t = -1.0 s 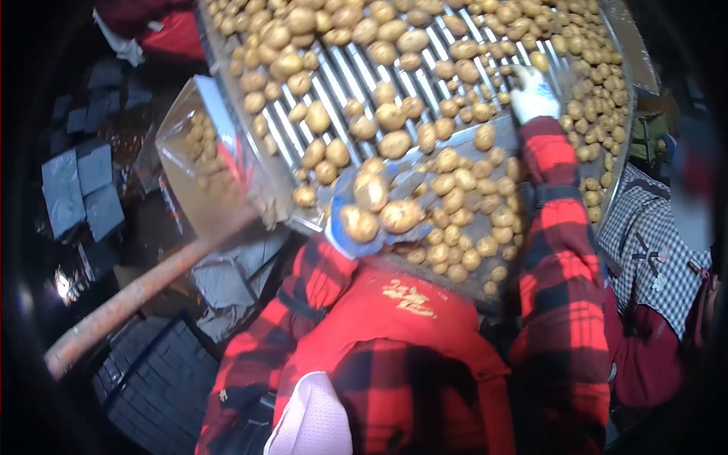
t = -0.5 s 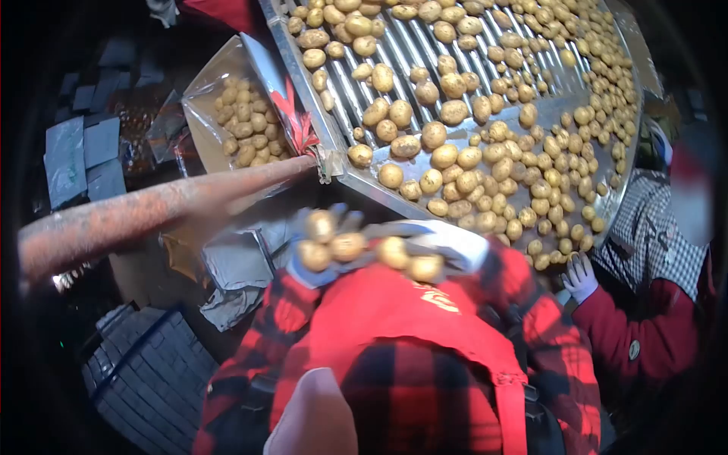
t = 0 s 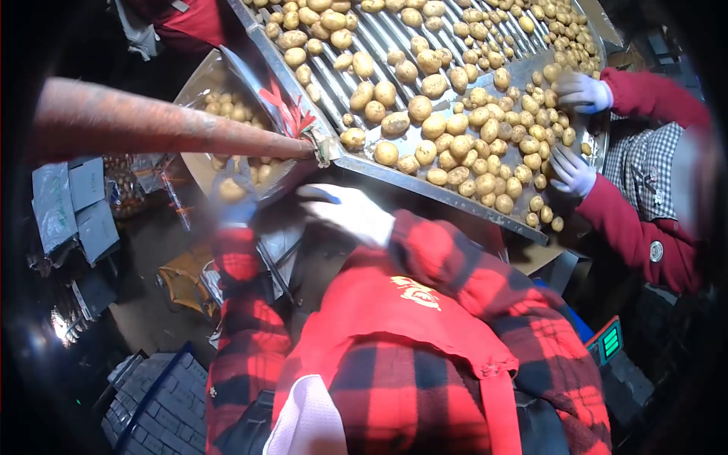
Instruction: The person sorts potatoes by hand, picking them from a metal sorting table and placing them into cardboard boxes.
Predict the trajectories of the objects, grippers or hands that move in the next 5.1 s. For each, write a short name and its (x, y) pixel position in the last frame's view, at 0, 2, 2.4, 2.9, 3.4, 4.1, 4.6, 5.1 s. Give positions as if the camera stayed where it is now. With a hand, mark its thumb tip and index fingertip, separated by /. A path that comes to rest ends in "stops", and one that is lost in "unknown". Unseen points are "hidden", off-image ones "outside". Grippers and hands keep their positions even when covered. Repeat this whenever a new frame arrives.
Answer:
round tan potato: hidden hidden hidden (384, 207) (242, 182) hidden hidden hidden
left hand: (217, 173)/(230, 156) (284, 148)/(276, 121) (310, 184)/(316, 171) (379, 183)/(399, 183) (233, 161)/(242, 157) (399, 141)/(418, 147) (404, 150)/(415, 148) (403, 200)/(412, 159)
right hand: (310, 208)/(302, 197) (412, 191)/(404, 163) (405, 161)/(396, 145) (416, 184)/(406, 164) (422, 179)/(421, 155) (416, 52)/(413, 32) (363, 51)/(355, 41) (456, 185)/(449, 168)

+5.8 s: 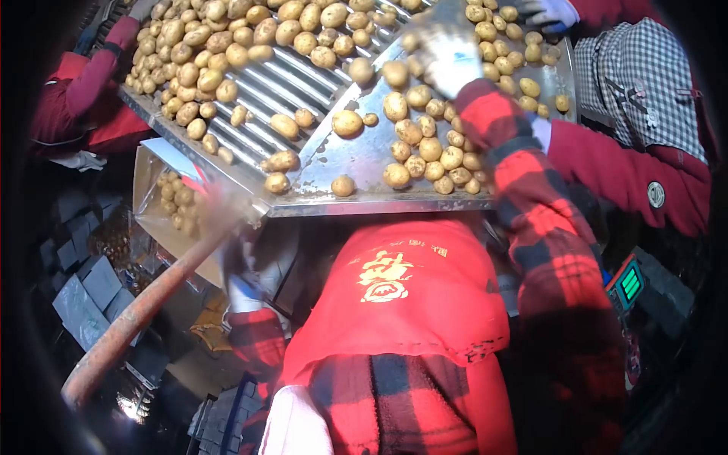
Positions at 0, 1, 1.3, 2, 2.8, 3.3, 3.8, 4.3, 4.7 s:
blemished potato: hidden (386, 141) (317, 198) hidden hidden hidden hidden hidden hidden
left hand: (224, 248)/(229, 235) (338, 161)/(363, 150) (308, 171)/(320, 151) (178, 291)/(180, 288) (401, 50)/(401, 24) (370, 20)/outside (362, 5)/outside outside outside
right hand: (426, 54)/(420, 33) (385, 159)/(379, 134) (326, 116)/(325, 81) (398, 164)/(381, 149) (437, 61)/(447, 41) (423, 16)/outside outside outside outside

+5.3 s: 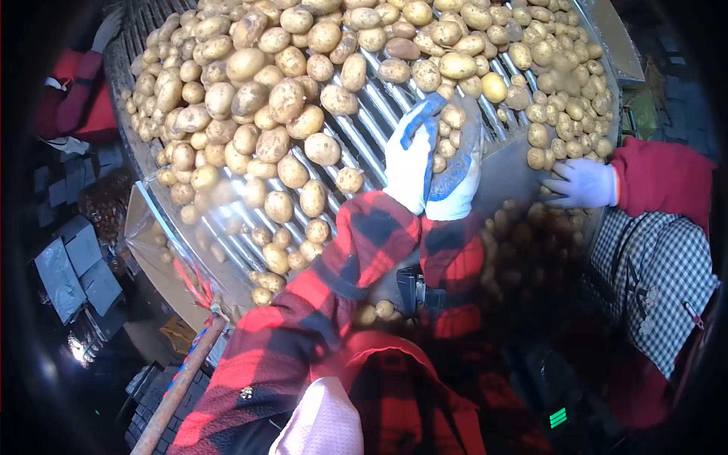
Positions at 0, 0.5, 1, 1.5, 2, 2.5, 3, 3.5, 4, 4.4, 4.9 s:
handful of small potatoes: (447, 136) (529, 217) (223, 376) hidden hidden hidden hidden hidden hidden hidden hidden
small brown potato: hidden hidden hidden hidden hidden (304, 357) (282, 367) (281, 365) hidden hidden hidden
left hand: (415, 178)/(418, 159) (452, 319)/(448, 301) (204, 425)/(185, 418) (217, 373)/(212, 365) (266, 378)/(265, 365) (293, 345)/(311, 332) (281, 360)/(288, 342) (285, 358)/(298, 341) (297, 361)/(308, 345) (212, 356)/(212, 338) (216, 351)/(213, 349)
right hand: (468, 141)/(484, 115) (497, 321)/(518, 267) (201, 427)/(188, 404) (217, 394)/(202, 384) (338, 335)/(349, 327) (319, 354)/(306, 336) (299, 304)/(288, 285) (325, 331)/(312, 327) (409, 355)/(426, 345) (354, 368)/(349, 358) (350, 335)/(341, 322)

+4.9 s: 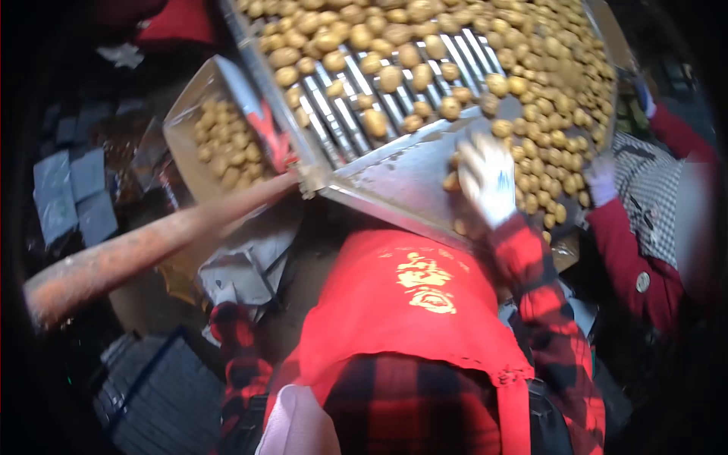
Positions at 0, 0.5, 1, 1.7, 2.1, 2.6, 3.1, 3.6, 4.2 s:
large oblong potato: hidden hidden hidden (503, 86) (503, 86) (500, 79) (420, 203) (398, 212) (395, 211)
pale oval potato: hidden hidden hidden hidden hidden hidden hidden (433, 188) (419, 178)
left hand: (232, 281)/(228, 281) (447, 131)/(451, 113) (533, 35)/(530, 19) (445, 68)/(445, 41) (409, 148)/(414, 120) (460, 185)/(466, 168) (433, 165)/(448, 167) (424, 173)/(442, 173) (402, 163)/(432, 164)
right hand: (467, 168)/(466, 145) (479, 97)/(497, 80) (544, 36)/(558, 31) (444, 96)/(467, 72) (469, 160)/(488, 132) (502, 85)/(508, 73) (452, 79)/(444, 65) (497, 148)/(489, 131) (539, 166)/(534, 149)

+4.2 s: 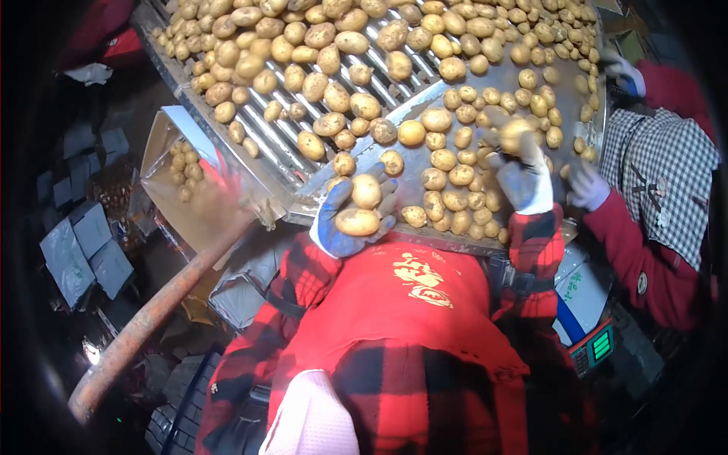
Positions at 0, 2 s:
left hand: (341, 181)/(379, 170) (158, 234)/(158, 220)
right hand: (509, 145)/(501, 125) (320, 269)/(309, 247)

